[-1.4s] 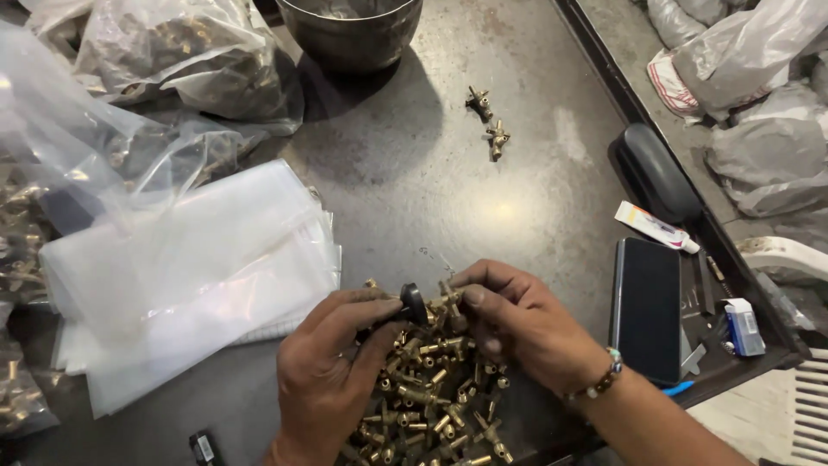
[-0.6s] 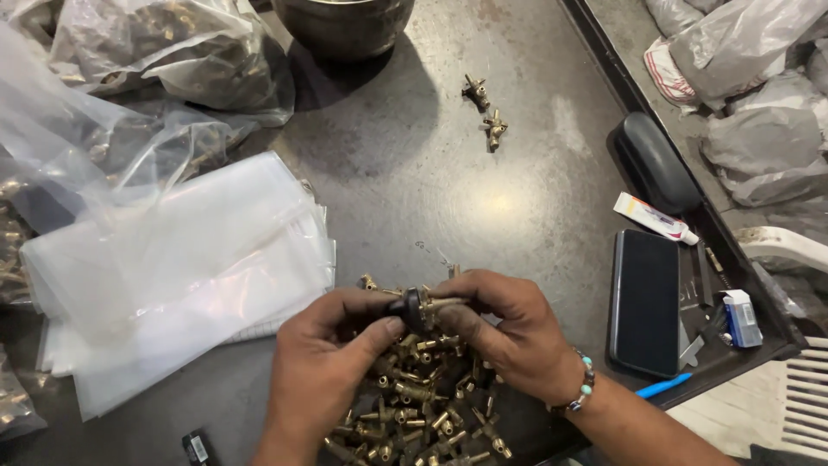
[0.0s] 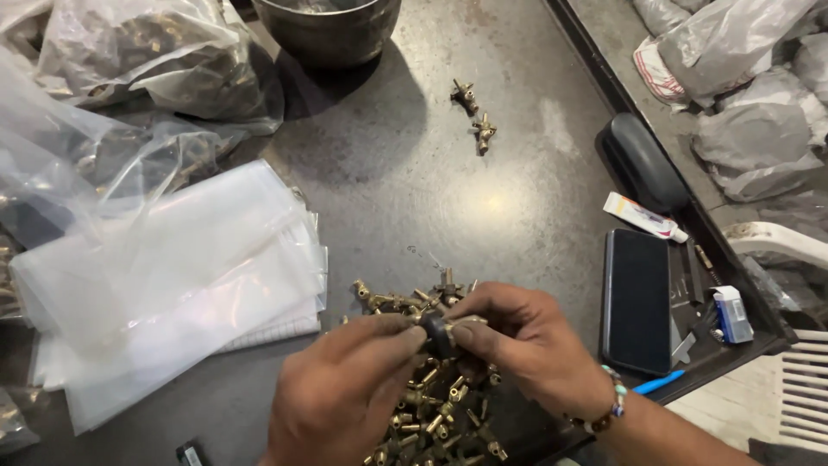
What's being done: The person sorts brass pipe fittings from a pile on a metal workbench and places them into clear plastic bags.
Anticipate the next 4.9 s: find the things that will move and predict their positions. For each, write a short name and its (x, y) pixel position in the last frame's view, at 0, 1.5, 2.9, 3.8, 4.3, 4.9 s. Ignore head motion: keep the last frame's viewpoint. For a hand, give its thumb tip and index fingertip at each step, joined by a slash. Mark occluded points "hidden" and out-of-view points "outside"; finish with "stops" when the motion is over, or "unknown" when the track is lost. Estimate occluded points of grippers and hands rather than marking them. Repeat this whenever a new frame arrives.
black round knob: (436, 335) (434, 342) (417, 240) (416, 268) (421, 267) (396, 283)
brass valve fitting: (483, 132) (483, 132) (459, 221) (448, 264) (446, 270) hidden
brass valve fitting: hidden hidden (554, 139) (554, 139) (554, 139) (526, 126)
left hand: (413, 359)/(413, 333) (412, 363)/(414, 349) (408, 258)/(394, 250) (399, 275)/(400, 268) (411, 298)/(409, 271) (382, 301)/(376, 282)
right hand: (460, 332)/(451, 330) (467, 330)/(458, 335) (482, 213)/(463, 229) (444, 278)/(432, 267) (460, 248)/(453, 276) (519, 131)/(539, 126)

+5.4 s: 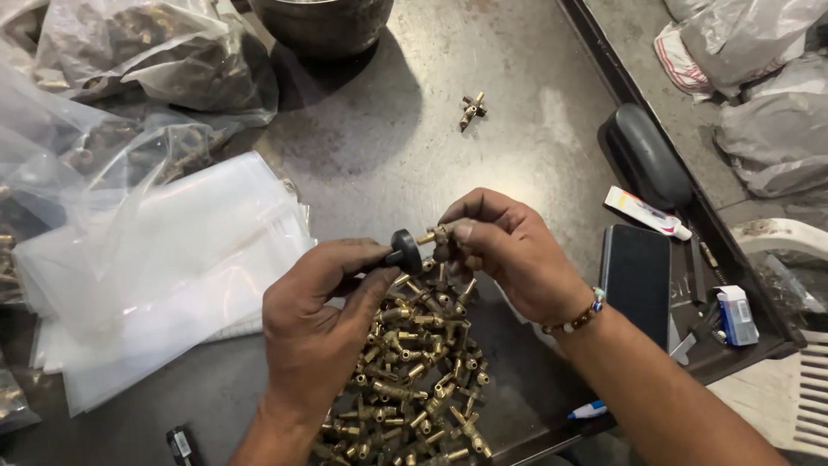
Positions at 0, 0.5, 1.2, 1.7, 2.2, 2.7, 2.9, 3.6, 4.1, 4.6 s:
black round knob: (405, 252) (399, 252) (396, 266) (380, 259) (407, 268) (403, 269) (396, 260) (383, 263) (388, 269) (389, 269)
brass valve fitting: (440, 237) (423, 248) (395, 263) (435, 241) hidden hidden hidden hidden hidden hidden
brass valve fitting: hidden hidden (544, 145) (544, 145) (586, 157) (583, 159) (486, 197) (397, 264) (394, 267) (378, 267)
left hand: (393, 275)/(385, 256) (386, 270)/(379, 253) (379, 280)/(380, 265) (379, 287)/(372, 262) (390, 291)/(383, 266) (387, 291)/(383, 267) (387, 282)/(379, 262) (375, 283)/(363, 260) (377, 285)/(368, 264) (371, 278)/(378, 268)
right hand: (463, 225)/(447, 221) (443, 238)/(438, 233) (424, 280)/(415, 258) (460, 238)/(452, 233) (609, 159)/(582, 134) (590, 174)/(601, 155) (497, 209)/(502, 197) (426, 275)/(412, 252) (420, 279)/(409, 257) (417, 279)/(404, 253)

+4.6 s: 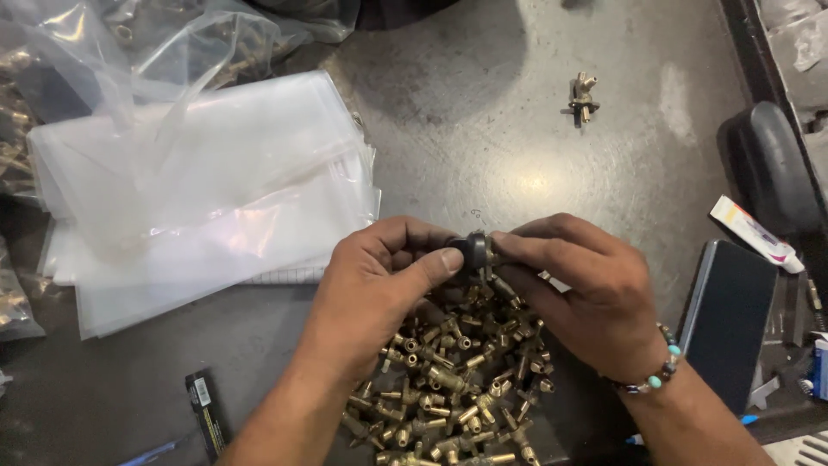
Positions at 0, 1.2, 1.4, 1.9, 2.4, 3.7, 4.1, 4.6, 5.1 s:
black round knob: (474, 251) (484, 252) (472, 240) (511, 275) (510, 277) (418, 259) (467, 263) (509, 271) (540, 248)
brass valve fitting: hidden (664, 221) (645, 220) (534, 278) (528, 277) (560, 231) stops
brass valve fitting: hidden hidden hidden hidden hidden (653, 112) (653, 112) (638, 210) (638, 236)
left hand: (453, 258)/(457, 247) (467, 275)/(464, 250) (454, 261)/(452, 237) (489, 295)/(490, 267) (490, 298)/(495, 270) (397, 281)/(406, 264) (447, 283)/(448, 255) (479, 287)/(482, 259) (528, 266)/(525, 245)
right hand: (502, 269)/(499, 239) (663, 239)/(694, 228) (677, 232)/(666, 206) (562, 278)/(537, 273) (553, 279)/(529, 278) (557, 291)/(558, 240) (645, 171)/(662, 132) (624, 213)/(619, 202) (627, 244)/(588, 244)

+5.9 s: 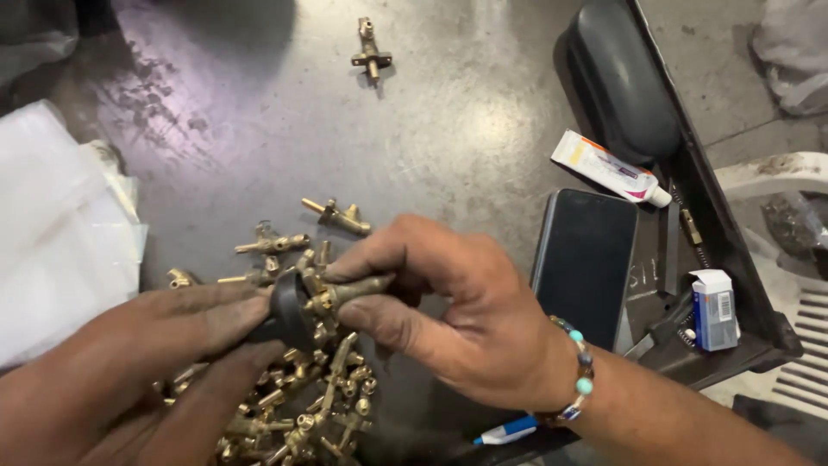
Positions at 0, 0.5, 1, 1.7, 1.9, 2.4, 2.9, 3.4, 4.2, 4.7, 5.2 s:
black round knob: (291, 311) (296, 318) (218, 342) (170, 345) (204, 309) (264, 290) (273, 314) (116, 336) (212, 273) (237, 282) (234, 290)
brass valve fitting: (370, 54) (370, 54) (370, 54) (352, 67) (311, 226) (310, 271) (279, 311) hidden hidden hidden hidden
brass valve fitting: (336, 216) (336, 216) (336, 216) (336, 216) (336, 216) (336, 216) (336, 216) (336, 216) (285, 242) (285, 268) (281, 276)
brass valve fitting: (334, 296) (288, 322) (217, 346) hidden hidden hidden hidden hidden hidden hidden hidden
left hand: (279, 347)/(260, 299) (272, 353)/(268, 318) (189, 370)/(179, 346) (131, 391)/(106, 343) (190, 355)/(150, 304) (235, 326)/(211, 287) (240, 356)/(242, 319) (102, 369)/(71, 338) (195, 312)/(167, 277) (218, 316)/(196, 277) (212, 324)/(202, 287)
right hand: (358, 318)/(344, 278) (335, 337)/(327, 302) (281, 340)/(293, 313) (356, 92)/(368, 93) (346, 211)/(345, 209) (345, 273)/(333, 251) (310, 328)/(302, 301) (343, 229)/(334, 153) (327, 239)/(321, 219) (330, 268)/(323, 248) (321, 261)/(316, 249)

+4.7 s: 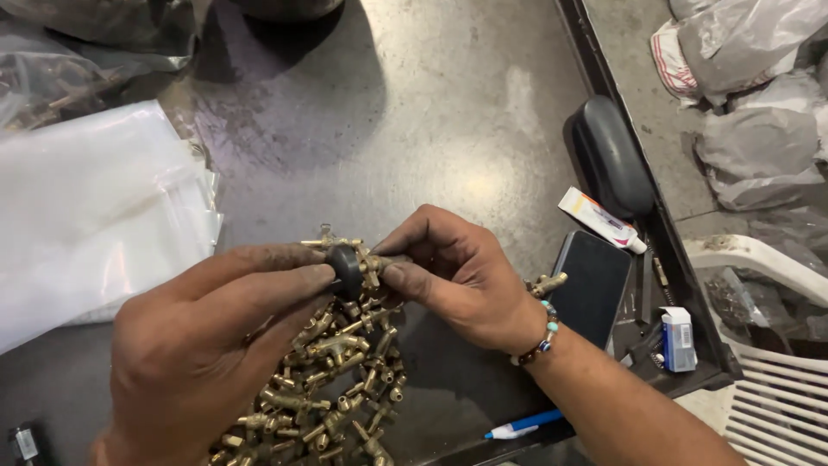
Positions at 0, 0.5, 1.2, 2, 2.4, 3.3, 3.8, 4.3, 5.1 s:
black round knob: (343, 271) (341, 276) (335, 295) (281, 287) (349, 279) (389, 255) (385, 261) (384, 253) (342, 280)
brass valve fitting: (371, 267) (367, 272) (339, 296) (372, 238) (372, 238) (372, 238) (372, 238) hidden hidden
brass valve fitting: (546, 285) (546, 285) (546, 285) (534, 279) (455, 245) (405, 253) (415, 257) (410, 248) hidden
brass valve fitting: hidden hidden hidden hidden hidden hidden hidden (455, 118) (478, 158)
left hand: (322, 296)/(317, 262) (317, 302)/(322, 270) (303, 297)/(319, 284) (253, 313)/(250, 279) (327, 310)/(323, 276) (370, 261)/(371, 252) (365, 272)/(371, 251) (363, 277)/(359, 252) (318, 301)/(321, 274)
right hand: (396, 273)/(387, 259) (387, 268)/(377, 261) (364, 308)/(365, 284) (537, 308)/(529, 267) (468, 255)/(459, 238) (420, 267)/(412, 244) (424, 250)/(411, 249) (416, 254)/(405, 238) (484, 176)/(486, 147)

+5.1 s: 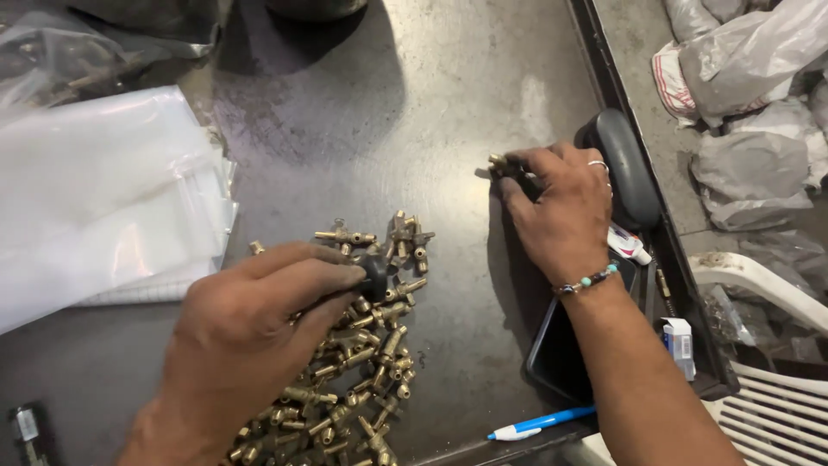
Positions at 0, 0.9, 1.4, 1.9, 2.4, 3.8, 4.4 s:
black round knob: (371, 277) (391, 239) (371, 254) (388, 265) (395, 265) (357, 273) (365, 298)
brass valve fitting: (505, 166) (417, 236) (403, 247) (415, 259) (418, 261) (390, 275) (394, 290)
left hand: (346, 296)/(352, 269) (373, 264)/(370, 233) (348, 263)/(356, 253) (370, 284)/(368, 263) (370, 283)/(378, 258) (336, 292)/(346, 275) (340, 328)/(344, 302)
right hand: (506, 184)/(511, 156) (446, 215)/(428, 231) (414, 261)/(398, 240) (418, 263)/(400, 274) (426, 255)/(412, 266) (390, 299)/(387, 271) (401, 295)/(393, 286)

